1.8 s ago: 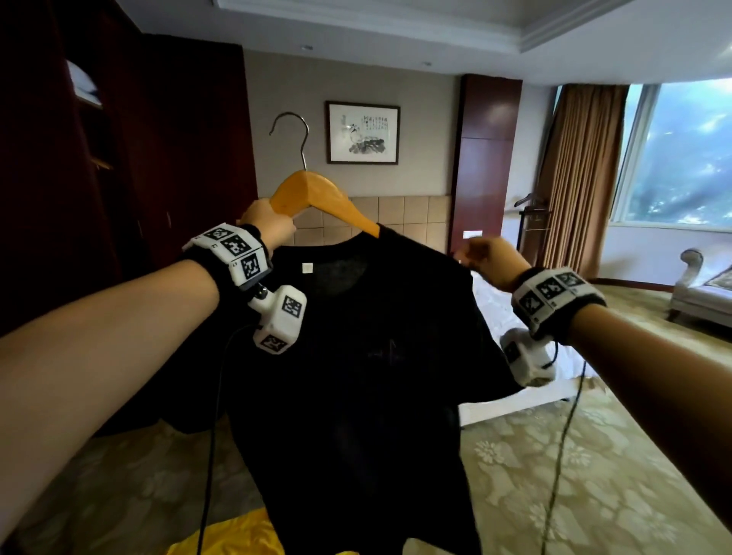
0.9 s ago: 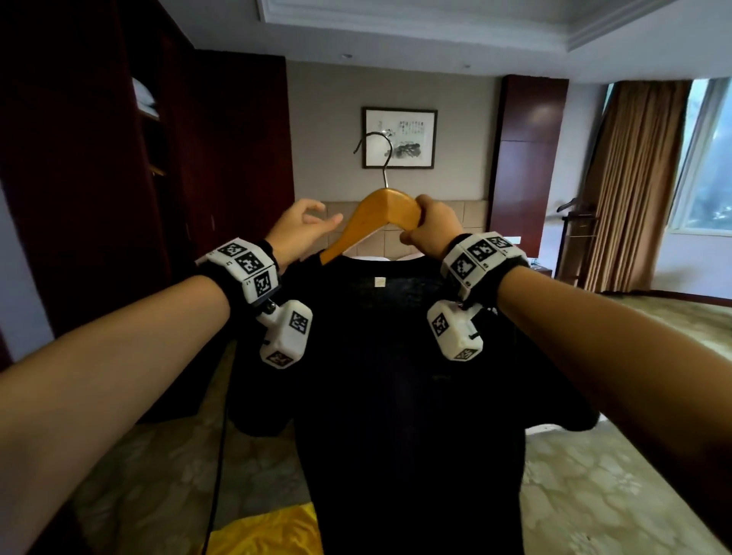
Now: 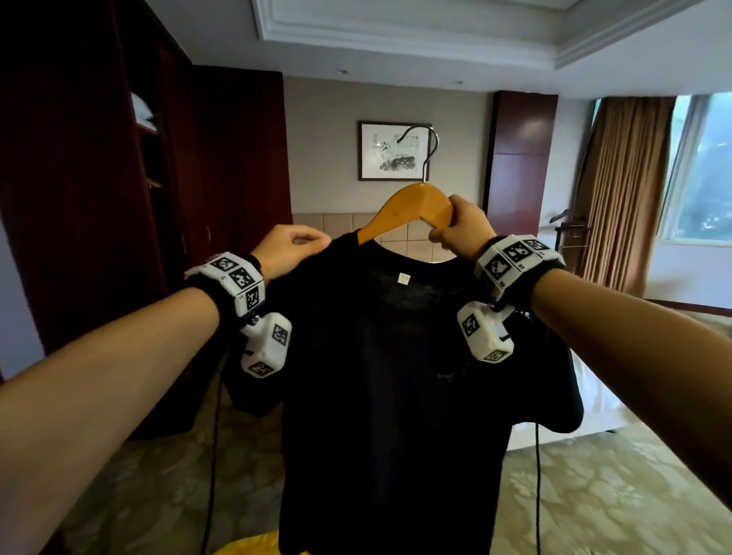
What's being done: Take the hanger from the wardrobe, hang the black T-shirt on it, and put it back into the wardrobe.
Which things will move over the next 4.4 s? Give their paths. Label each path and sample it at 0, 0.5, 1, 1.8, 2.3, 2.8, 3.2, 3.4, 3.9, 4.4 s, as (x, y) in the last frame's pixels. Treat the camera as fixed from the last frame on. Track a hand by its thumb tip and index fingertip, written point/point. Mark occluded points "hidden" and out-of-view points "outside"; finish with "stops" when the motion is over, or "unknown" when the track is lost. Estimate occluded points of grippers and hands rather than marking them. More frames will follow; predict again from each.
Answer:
black T-shirt: (395, 389) (382, 389) (373, 394) (363, 391) (361, 365) (339, 383) (366, 395) (353, 411) outside hidden
wooden hanger: (421, 201) (427, 196) (393, 192) (354, 196) (336, 192) (334, 188) (329, 199) (326, 221) outside hidden
left hand: (328, 242)/(332, 238) (252, 292)/(255, 265) (344, 248)/(331, 204) (338, 221)/(318, 205) (322, 218)/(297, 209) (315, 212)/(296, 201) (312, 228)/(295, 214) (309, 251)/(291, 236) (36, 344)/outside unknown
right hand: (428, 235)/(437, 215) (435, 230)/(444, 211) (405, 226)/(409, 200) (446, 246)/(439, 242) (437, 213)/(442, 214) (461, 264)/(459, 269) (456, 234)/(456, 244) (382, 274)/(386, 266) (158, 341)/(213, 341) unknown

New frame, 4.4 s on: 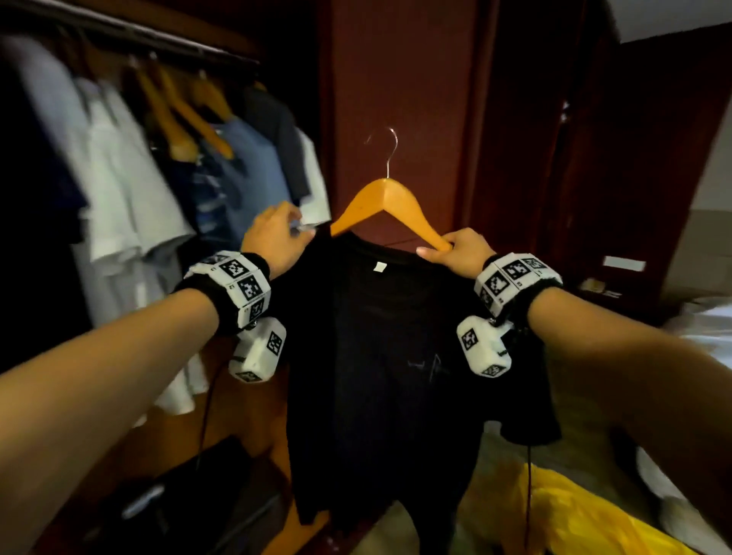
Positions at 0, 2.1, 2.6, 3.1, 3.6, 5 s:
black T-shirt: (389, 372) hidden (182, 217) (174, 227) (166, 254) (166, 254)
wooden hanger: (387, 196) hidden (121, 56) (117, 70) stops
wooden hanger: (189, 109) (189, 109) (189, 109) (189, 109) (189, 109) (168, 96)
left hand: (311, 230)/(297, 220) (91, 111)/(84, 107) (89, 114)/(84, 110) (86, 114)/(80, 101) (104, 120)/(96, 112) (172, 142)/(135, 142)

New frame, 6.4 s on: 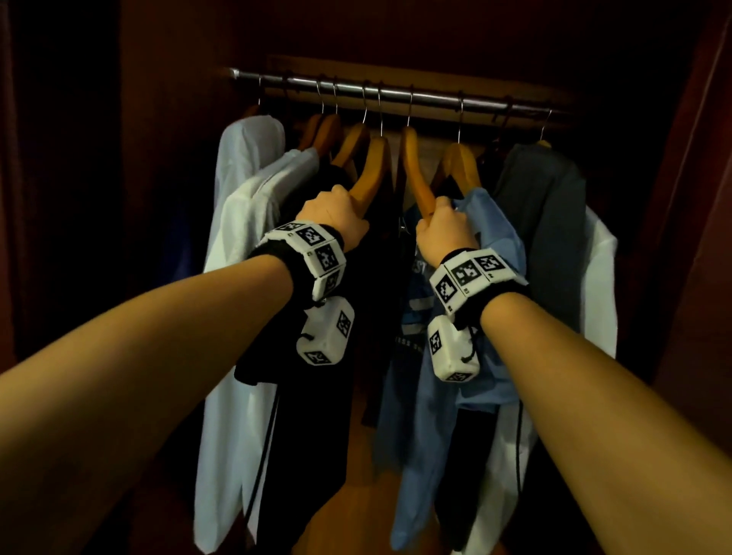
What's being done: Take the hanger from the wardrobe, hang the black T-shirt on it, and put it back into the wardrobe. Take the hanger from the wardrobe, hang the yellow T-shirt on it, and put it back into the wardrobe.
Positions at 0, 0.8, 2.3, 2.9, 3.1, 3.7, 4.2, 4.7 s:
wooden hanger: (374, 164) (364, 148) outside hidden hidden hidden hidden hidden
wooden hanger: (413, 160) (416, 160) (316, 145) (316, 145) (316, 145) hidden hidden hidden
left hand: (362, 220)/(343, 205) (338, 210)/(320, 197) (226, 259)/(163, 295) unknown
right hand: (428, 216)/(437, 209) (432, 218)/(441, 211) outside/(577, 547) outside unknown

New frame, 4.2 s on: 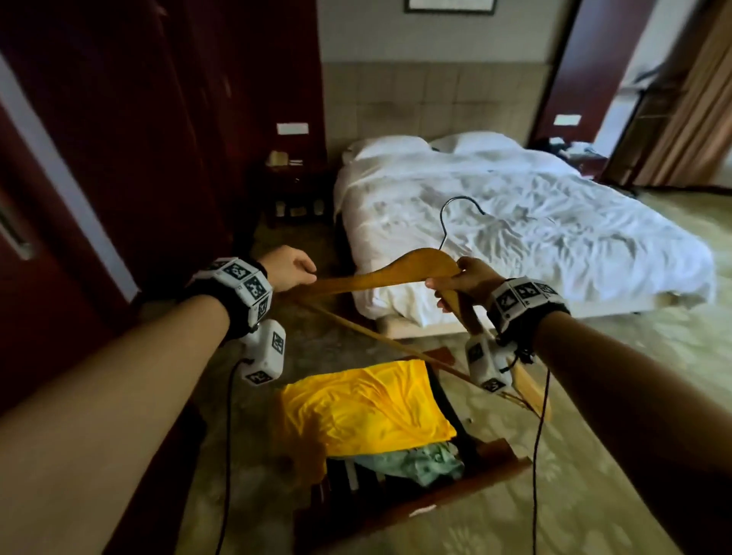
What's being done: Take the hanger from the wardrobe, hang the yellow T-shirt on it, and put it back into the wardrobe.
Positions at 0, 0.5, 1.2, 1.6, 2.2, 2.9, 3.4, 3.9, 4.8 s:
wooden hanger: (426, 267) (478, 347) (468, 408) (467, 408) (465, 408) (441, 357) (397, 228) (443, 9) (394, 30)
yellow printed T-shirt: (364, 410) (364, 410) (364, 410) (364, 410) (368, 403) (381, 394) (381, 318) (398, 232) (320, 253)
left hand: (318, 277)/(315, 270) (373, 356)/(368, 350) (381, 440)/(373, 427) (375, 456)/(374, 437) (364, 447)/(365, 441) (368, 370)/(370, 370) (377, 207)/(380, 218) (391, 193)/(368, 166) (338, 32)/(345, 30)
right hand: (424, 288)/(441, 282) (467, 357)/(476, 361) (464, 415)/(468, 419) (463, 414)/(465, 414) (459, 414)/(463, 415) (430, 371)/(433, 375) (379, 248)/(389, 252) (424, 58)/(435, 59) (361, 64)/(372, 86)

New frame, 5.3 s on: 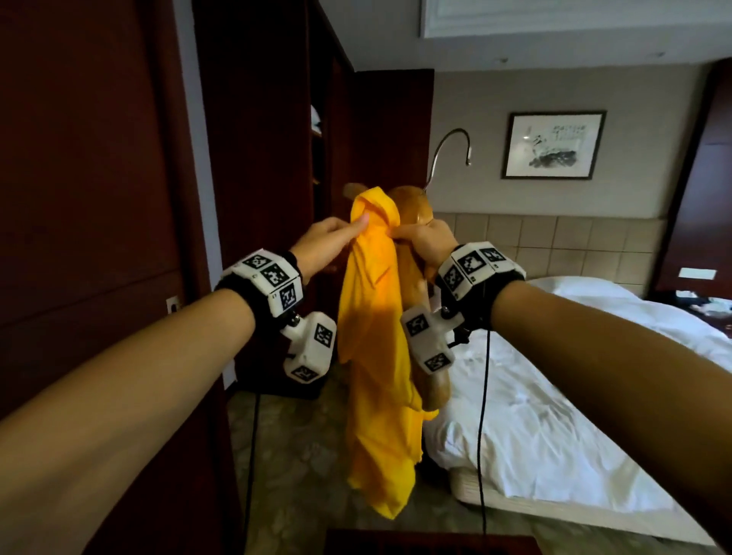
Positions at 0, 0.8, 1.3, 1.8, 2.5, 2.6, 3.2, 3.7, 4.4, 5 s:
wooden hanger: (409, 206) (460, 206) (426, 234) (450, 178) (534, 234) (538, 244) (568, 226) (533, 188) (472, 237) (482, 259)
yellow printed T-shirt: (383, 349) (398, 382) (376, 401) (402, 364) (434, 421) (433, 452) (375, 434) (381, 411) (379, 351) (394, 402)
left hand: (367, 214)/(362, 232) (358, 241)/(362, 241) (402, 220)/(401, 211) (386, 339)/(386, 325) (383, 306)/(380, 313) (390, 301)/(391, 309) (419, 297)/(413, 310) (396, 254)/(374, 261) (278, 121)/(327, 172) (301, 233)/(292, 260)
right hand: (387, 233)/(395, 236) (432, 227)/(440, 235) (392, 259)/(404, 270) (421, 204)/(430, 209) (510, 254)/(520, 261) (511, 260)/(514, 268) (550, 231)/(543, 233) (517, 197)/(512, 193) (463, 254)/(452, 256) (472, 285)/(465, 268)

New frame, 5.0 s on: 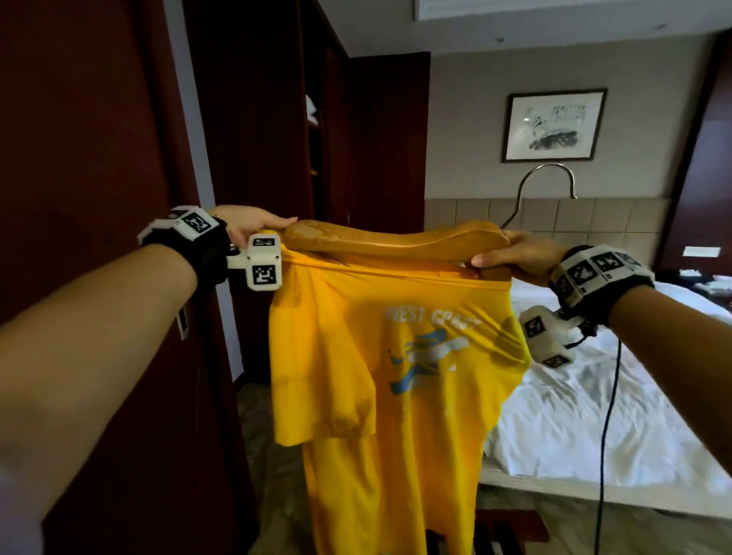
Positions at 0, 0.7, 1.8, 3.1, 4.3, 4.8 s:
wooden hanger: (475, 241) (456, 245) (448, 241) (461, 230) (404, 229) (400, 215)
yellow printed T-shirt: (395, 383) (404, 392) (422, 402) (450, 416) (401, 379) (393, 391)
left hand: (298, 223)/(290, 249) (282, 256)/(281, 256) (334, 244)/(328, 245) (421, 275)/(422, 230) (371, 249)/(364, 232) (367, 243)/(362, 223)
right hand: (464, 266)/(459, 251) (450, 270)/(461, 260) (436, 254)/(439, 250) (445, 247)/(454, 243) (527, 234)/(526, 234) (550, 306)/(543, 307)

